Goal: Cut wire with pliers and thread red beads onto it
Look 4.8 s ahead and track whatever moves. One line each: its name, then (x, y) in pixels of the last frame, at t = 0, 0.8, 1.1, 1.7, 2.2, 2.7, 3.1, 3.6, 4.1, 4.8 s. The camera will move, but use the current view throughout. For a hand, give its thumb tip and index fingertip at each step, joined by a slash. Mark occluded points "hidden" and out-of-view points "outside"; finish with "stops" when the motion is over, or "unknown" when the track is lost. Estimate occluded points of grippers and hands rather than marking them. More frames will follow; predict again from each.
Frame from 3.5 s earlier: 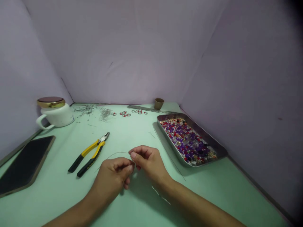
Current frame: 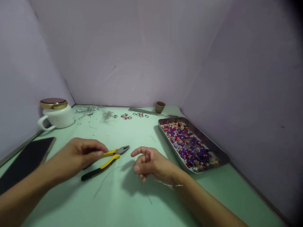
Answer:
thin silver wire: (135, 167) (127, 176) (127, 176) (127, 187) (125, 192) (127, 178) (128, 171) stops
left hand: (104, 154)/(105, 156) (127, 174)/(123, 178) (127, 175)/(125, 179) (120, 186)/(122, 197) (115, 191)/(118, 199) (124, 174)/(127, 175) (132, 174)/(130, 168) (124, 172)/(121, 177) (129, 172)/(128, 176) (127, 173)/(125, 178)
right hand: (134, 173)/(133, 157) (127, 182)/(128, 166) (127, 183)/(129, 166) (132, 196)/(127, 176) (129, 202)/(125, 179) (127, 185)/(128, 166) (128, 173)/(129, 167) (131, 177)/(131, 173) (132, 179)/(133, 174) (128, 175)/(131, 175)

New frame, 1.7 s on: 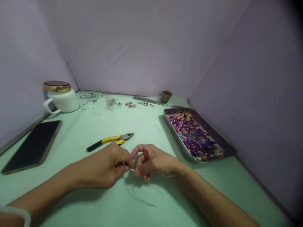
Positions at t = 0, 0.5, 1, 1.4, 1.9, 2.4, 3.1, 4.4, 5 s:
thin silver wire: (133, 170) (131, 173) (132, 162) (133, 155) (134, 156) (135, 157) (134, 156) (139, 155) (136, 151)
left hand: (126, 168)/(128, 178) (121, 172)/(123, 179) (129, 158)/(132, 158) (137, 158)/(135, 153) (129, 155)/(126, 160) (134, 156)/(133, 160) (132, 156)/(130, 161) (140, 158)/(140, 164) (134, 157)/(133, 163)
right hand: (137, 177)/(132, 159) (134, 182)/(130, 162) (132, 167)/(133, 150) (134, 157)/(135, 151) (136, 160)/(136, 157) (138, 163)/(138, 158) (134, 158)/(136, 159) (137, 149)/(137, 145) (135, 150)/(136, 146)

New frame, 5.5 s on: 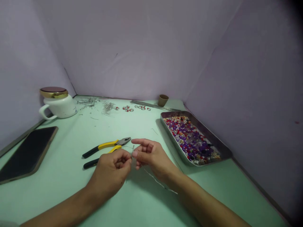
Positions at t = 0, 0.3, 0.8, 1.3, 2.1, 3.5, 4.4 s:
left hand: (131, 161)/(130, 167) (131, 162)/(129, 168) (129, 163)/(128, 168) (130, 161)/(128, 166) (132, 161)/(131, 170) (133, 160)/(130, 166) (128, 150)/(126, 145)
right hand: (132, 155)/(131, 143) (133, 151)/(131, 145) (135, 145)/(133, 146) (132, 153)/(132, 148) (132, 153)/(131, 148) (137, 146)/(135, 145) (135, 148)/(136, 148)

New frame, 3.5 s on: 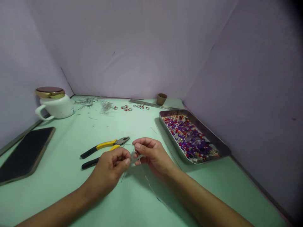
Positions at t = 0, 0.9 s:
left hand: (131, 159)/(128, 165) (126, 150)/(124, 145)

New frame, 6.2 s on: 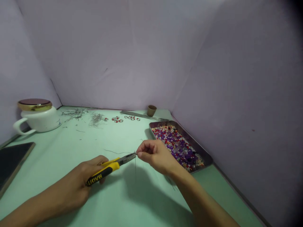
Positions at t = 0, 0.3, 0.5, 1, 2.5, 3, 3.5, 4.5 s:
yellow and black pliers: (110, 167) hidden hidden hidden (84, 158) stops
thin silver wire: (136, 154) (136, 149) (136, 146) (133, 148) (116, 170) (111, 172) (93, 159) (88, 159)
right hand: (138, 155)/(138, 157) (139, 150)/(139, 152) (137, 149)/(139, 150) (135, 149)/(137, 151) (116, 172)/(118, 174) (112, 180)/(114, 183) (118, 174)/(117, 181) (111, 182)/(116, 189)

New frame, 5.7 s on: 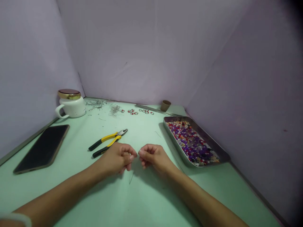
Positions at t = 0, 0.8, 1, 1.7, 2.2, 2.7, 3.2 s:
yellow and black pliers: (109, 141) (114, 138) (119, 145) (135, 152) (134, 152) (125, 140) (126, 144)
thin silver wire: (137, 156) (153, 144) (156, 140) (153, 139) (153, 139) (156, 139) (157, 137)
left hand: (135, 157)/(136, 158) (103, 151)/(109, 144) (108, 157)/(114, 154) (124, 173)/(132, 166) (121, 172)/(131, 165) (118, 159)/(120, 152) (119, 162)/(128, 153)
right hand: (137, 152)/(140, 155) (153, 136)/(154, 141) (157, 135)/(157, 140) (154, 136)/(153, 141) (153, 135)/(153, 142) (156, 135)/(157, 141) (158, 134)/(158, 140)

